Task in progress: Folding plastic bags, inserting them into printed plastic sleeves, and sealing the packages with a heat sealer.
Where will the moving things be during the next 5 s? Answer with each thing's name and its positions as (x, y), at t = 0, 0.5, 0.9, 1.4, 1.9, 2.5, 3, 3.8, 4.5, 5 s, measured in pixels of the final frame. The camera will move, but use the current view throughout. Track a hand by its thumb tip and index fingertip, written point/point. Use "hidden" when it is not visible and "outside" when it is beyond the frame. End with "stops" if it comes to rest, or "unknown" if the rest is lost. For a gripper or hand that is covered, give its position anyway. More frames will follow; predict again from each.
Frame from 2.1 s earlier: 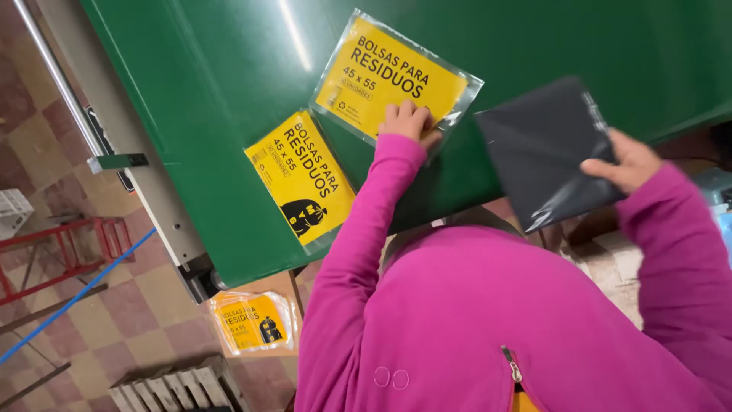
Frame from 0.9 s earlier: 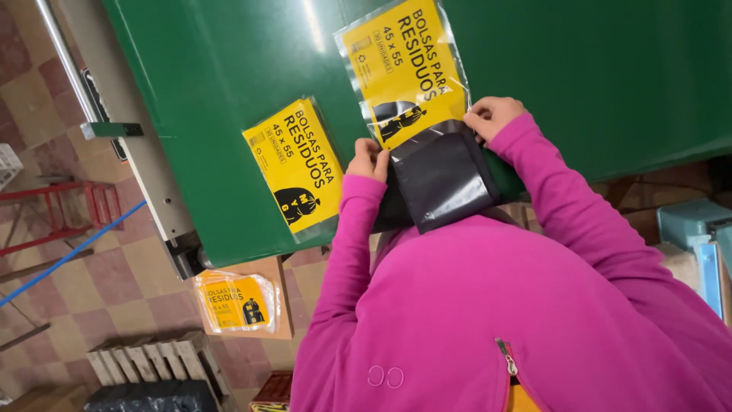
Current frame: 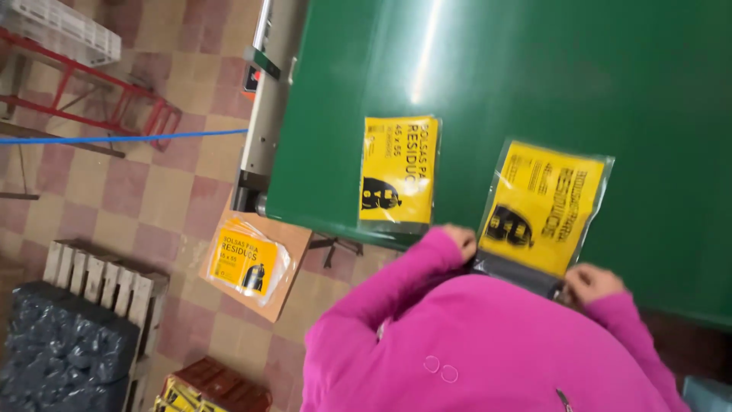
yellow printed plastic sleeve: (542, 212) (511, 205) (398, 177) (404, 170) (398, 171) (496, 338) outside outside outside outside
yellow package of bags: (398, 172) (398, 172) (398, 172) hidden hidden hidden hidden outside outside outside
left hand: (475, 244)/(470, 244) (445, 198)/(442, 208) (346, 192)/(346, 206) (414, 175)/(406, 134) (411, 191)/(404, 145) (493, 380)/(523, 369) outside outside outside outside
right hand: (569, 273)/(569, 276) (584, 190)/(588, 203) (451, 203)/(453, 206) (443, 222)/(445, 224) (428, 215)/(428, 224) outside outside outside outside outside

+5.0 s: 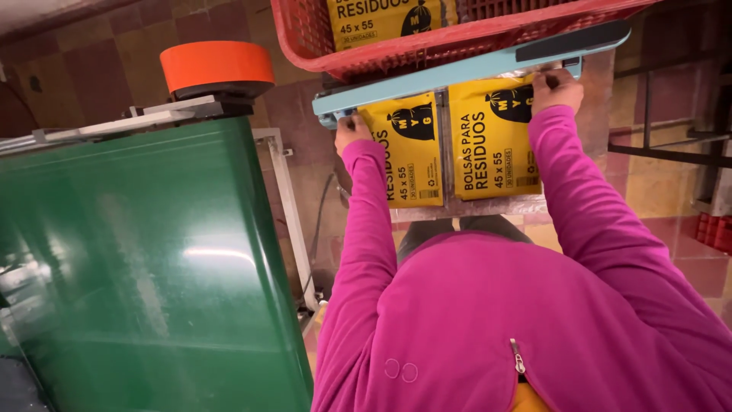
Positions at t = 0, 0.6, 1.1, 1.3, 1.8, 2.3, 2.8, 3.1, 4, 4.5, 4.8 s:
yellow printed plastic sleeve: (403, 149) (400, 152) (402, 156) (400, 156) (400, 155) (402, 153) (406, 154) (407, 155) (416, 160) (425, 177) (469, 140)
yellow package of bags: (494, 137) (495, 144) (495, 144) (495, 144) (495, 144) (495, 144) (495, 144) (495, 144) (501, 137) (493, 154) (544, 101)
light blue heat sealer arm: (471, 69) (465, 77) (455, 81) (451, 85) (453, 88) (457, 87) (461, 86) (461, 81) (471, 70) stops
left hand: (356, 115)/(356, 119) (433, 147)/(394, 127) (468, 155)/(440, 125) (471, 172)/(443, 136) (454, 225)/(444, 188) (414, 180)/(399, 163) (398, 159)/(362, 143) (400, 158)/(368, 144) (408, 167)/(393, 166) (401, 192)/(402, 180) (423, 149)/(407, 116)
right hand: (540, 73)/(544, 71) (498, 61)/(503, 55) (482, 66)/(493, 59) (477, 73)/(491, 62) (478, 75)/(495, 64) (481, 74)/(498, 65) (486, 71)/(501, 63) (487, 69)/(505, 61) (518, 137)/(547, 119) (491, 174)/(495, 145) (497, 157)/(493, 120)

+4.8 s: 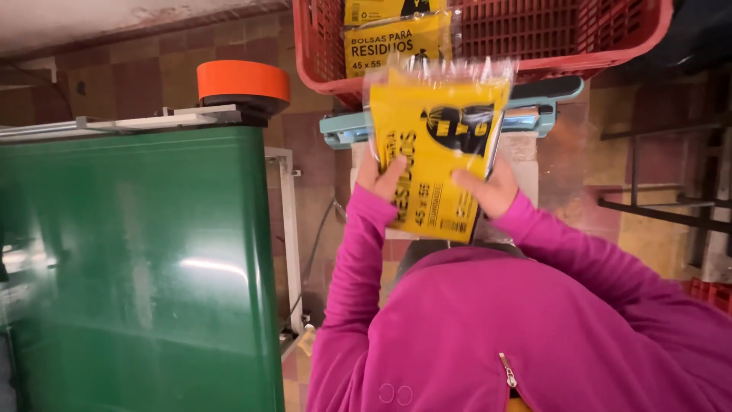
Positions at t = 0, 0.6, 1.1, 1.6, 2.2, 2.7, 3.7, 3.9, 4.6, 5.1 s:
yellow printed plastic sleeve: (435, 151) outside (407, 70) hidden hidden hidden hidden hidden hidden hidden
black plastic bags: hidden hidden hidden hidden hidden (92, 299) (171, 275) (179, 268) (171, 300) (165, 316)
left hand: (398, 157)/(387, 129) (347, 169)/(331, 149) (326, 271)/(335, 276) (254, 399)/(279, 407) (241, 402)/(244, 409) (263, 338)/(225, 331) (199, 316)/(201, 312) (193, 317)/(196, 314) (205, 315)/(217, 317) (208, 341)/(182, 342)
right hand: (461, 171)/(461, 140) outside (390, 144)/(388, 151) (294, 260)/(296, 265) (283, 236)/(290, 237) (265, 233)/(283, 228) (190, 215)/(175, 196) (132, 234)/(106, 224) (166, 263)/(153, 268) (229, 253)/(221, 259)

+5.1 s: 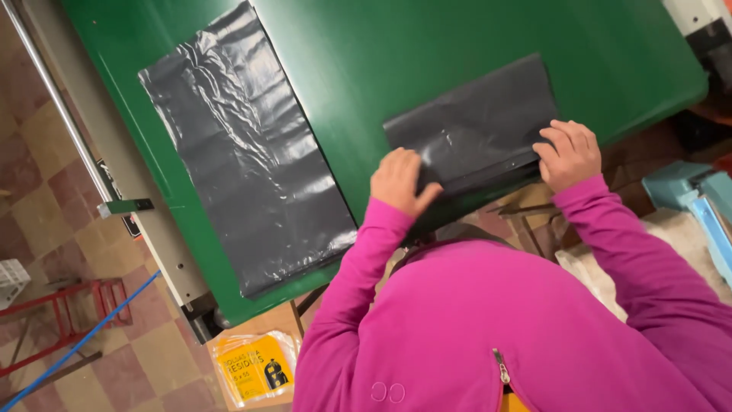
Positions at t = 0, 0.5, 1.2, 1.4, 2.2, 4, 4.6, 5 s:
black plastic bags: (475, 132) (487, 142) (514, 135) (479, 134) (443, 146) stops
black plastic bags: (248, 151) (248, 151) (248, 151) (248, 151) (253, 163) (285, 150) (277, 183) (296, 197)
left hand: (437, 187)/(418, 155) (459, 218)/(458, 212) (469, 119)/(453, 117) (424, 135)/(403, 126) (333, 258)/(291, 232) (243, 191)/(245, 194) (217, 190)/(211, 188) (300, 229)/(269, 205)
right hand: (548, 153)/(539, 147) (466, 209)/(461, 179) (533, 171)/(547, 160) (517, 159)/(541, 144) (341, 182)/(359, 182) (272, 85)/(283, 73) (323, 198)/(317, 182) (306, 185)/(292, 149)

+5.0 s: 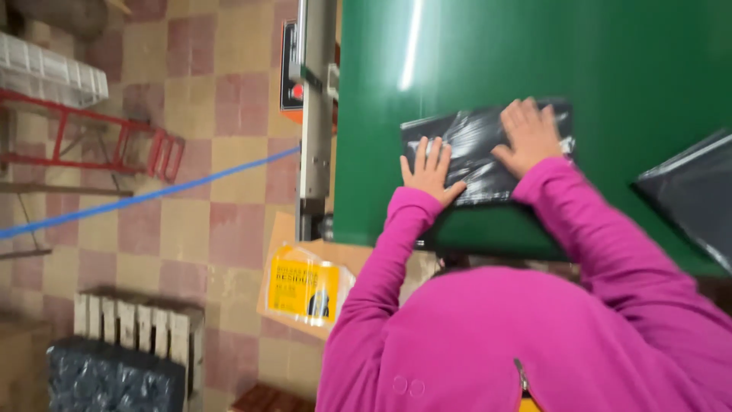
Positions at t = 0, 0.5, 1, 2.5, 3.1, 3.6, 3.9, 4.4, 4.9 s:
black plastic bags: (486, 154) (523, 163) (536, 161) (497, 166) (526, 207) (573, 190) (505, 203) (500, 209) (494, 214)
yellow printed plastic sleeve: (304, 286) (304, 286) (304, 286) (285, 278) (359, 185) (467, 100) (475, 98) (473, 118) (482, 135)
left hand: (460, 186)/(445, 148) (499, 198)/(495, 190) (493, 134)/(474, 131) (328, 283)/(324, 280) (401, 197)/(399, 193) (493, 148)/(488, 144) (510, 155)/(502, 135) (477, 191)/(458, 175) (443, 191)/(439, 184)
right hand: (494, 149)/(507, 106) (500, 230)/(489, 212) (579, 179)/(569, 184) (501, 177)/(523, 152) (552, 191)/(539, 175) (593, 197)/(591, 180) (522, 204)/(529, 188) (519, 162)/(521, 153) (534, 163)/(532, 169)

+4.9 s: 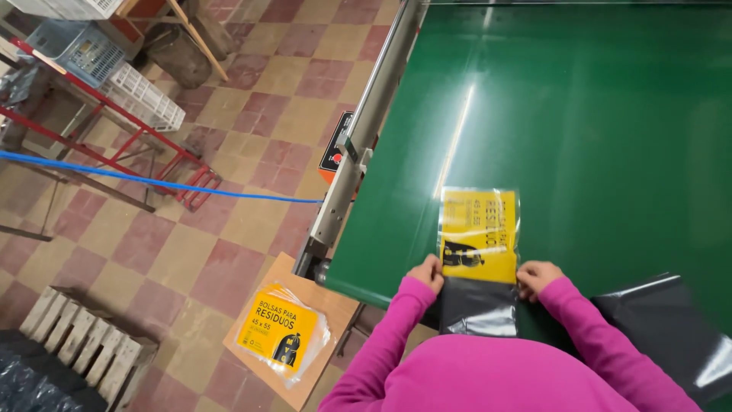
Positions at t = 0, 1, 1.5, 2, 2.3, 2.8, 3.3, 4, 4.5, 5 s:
black plastic bags: (669, 334) hidden hidden (657, 334) (655, 343) outside (609, 368) (592, 342) (592, 350) (594, 353)
yellow printed plastic sleeve: (478, 235) (442, 241) (443, 259) stops
yellow printed plastic sleeve: (278, 332) (278, 332) (281, 325) (275, 308) (548, 253) (599, 277) (602, 261) (580, 250) (578, 261) (582, 312)
left hand: (438, 273)/(436, 266) (377, 321)/(375, 311) (312, 346)/(309, 345) (298, 315)/(297, 311) (540, 295)/(541, 290) (588, 307)/(582, 301) (613, 330)/(617, 309) (534, 290)/(524, 279) (531, 303)/(530, 295) (530, 325)/(528, 315)
right hand: (520, 274)/(517, 279) (529, 269)/(532, 278) unknown

